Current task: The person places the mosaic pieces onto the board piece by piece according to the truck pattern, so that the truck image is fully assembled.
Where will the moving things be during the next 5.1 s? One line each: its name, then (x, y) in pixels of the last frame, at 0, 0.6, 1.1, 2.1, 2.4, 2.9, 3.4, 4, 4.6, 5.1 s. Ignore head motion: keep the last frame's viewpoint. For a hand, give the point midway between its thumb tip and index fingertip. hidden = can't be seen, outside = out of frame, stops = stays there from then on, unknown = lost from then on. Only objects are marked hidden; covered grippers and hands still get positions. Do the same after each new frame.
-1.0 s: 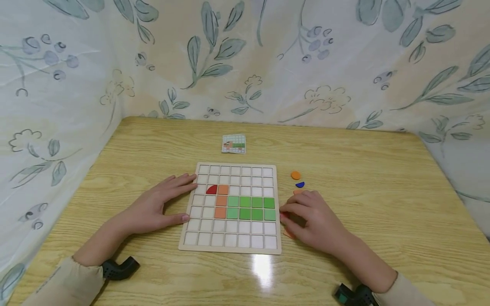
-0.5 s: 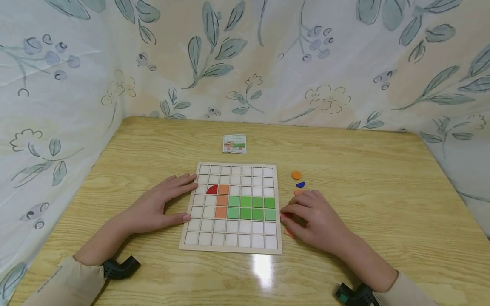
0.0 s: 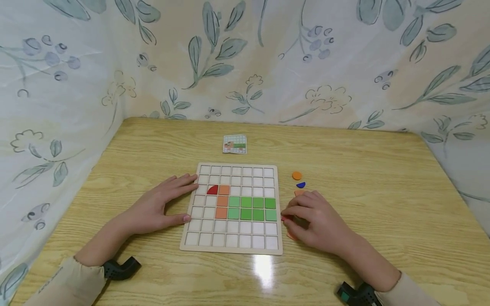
red quarter-circle tile: (284, 218) (285, 210) (275, 206) (233, 203) (226, 202) (209, 200) (199, 200) stops
right hand: (284, 221) (285, 215) (273, 211) (230, 207) (222, 206) (206, 203) (196, 203) (198, 203) (201, 201) (212, 200)

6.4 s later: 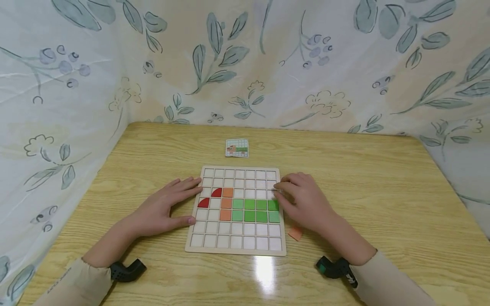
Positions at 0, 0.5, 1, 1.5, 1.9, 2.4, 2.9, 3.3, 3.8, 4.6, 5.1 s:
blue semicircle tile: (302, 188) (302, 188) (300, 188) (302, 187) (307, 184) (307, 184) (311, 182) (310, 183) (299, 182) (263, 193) (244, 197)
right hand: (276, 193) (299, 191) (302, 190) (303, 190) (306, 187) (306, 187) (310, 184) (311, 185) (300, 185) (263, 196) (244, 200)

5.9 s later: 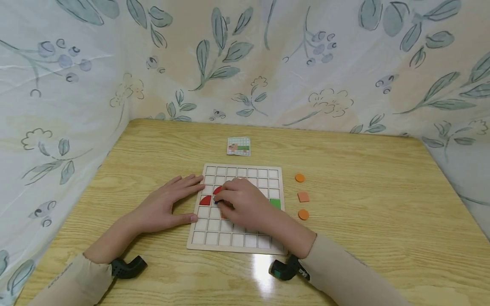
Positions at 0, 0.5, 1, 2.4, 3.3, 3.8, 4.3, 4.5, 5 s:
right hand: (217, 204) (215, 205) (215, 205) (252, 198) (293, 196) (301, 196) (300, 195) (301, 194) (294, 194)

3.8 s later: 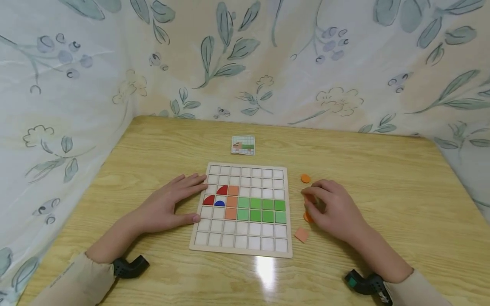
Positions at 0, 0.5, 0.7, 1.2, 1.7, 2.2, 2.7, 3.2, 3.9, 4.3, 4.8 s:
orange square tile: (309, 198) (309, 196) (309, 195) (301, 195) (280, 195) (246, 203) (230, 206) (217, 211) stops
right hand: (306, 198) (306, 197) (306, 196) (300, 197) (278, 198) (243, 207) (226, 210) (214, 213) (215, 215) (218, 211) (228, 214)

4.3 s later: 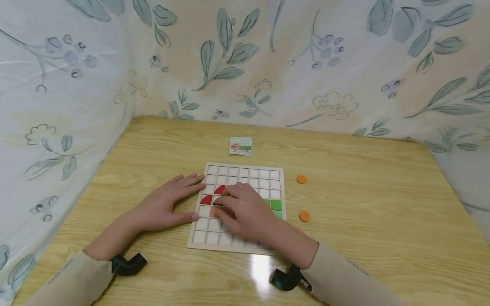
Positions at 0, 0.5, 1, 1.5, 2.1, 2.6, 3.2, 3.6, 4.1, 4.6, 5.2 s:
orange square tile: (299, 231) (299, 231) (299, 231) (299, 231) (299, 231) (299, 231) (297, 236) (297, 227) (285, 223) (267, 213) (246, 210)
right hand: (216, 210) (225, 213) (244, 217) (265, 221) (281, 230) (296, 237) (295, 236) (295, 227) (282, 223) (265, 214) (243, 212)

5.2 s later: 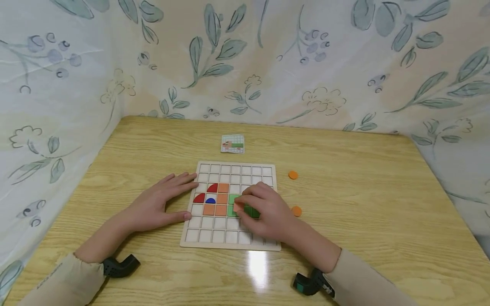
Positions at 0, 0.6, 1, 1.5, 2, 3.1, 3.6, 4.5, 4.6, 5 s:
orange square tile: (239, 207) (218, 206) (203, 207) (197, 208) stops
right hand: (236, 209) (215, 209) (199, 209) (194, 211) (195, 212) (206, 210) (221, 209) (270, 209) (275, 209) (291, 210)

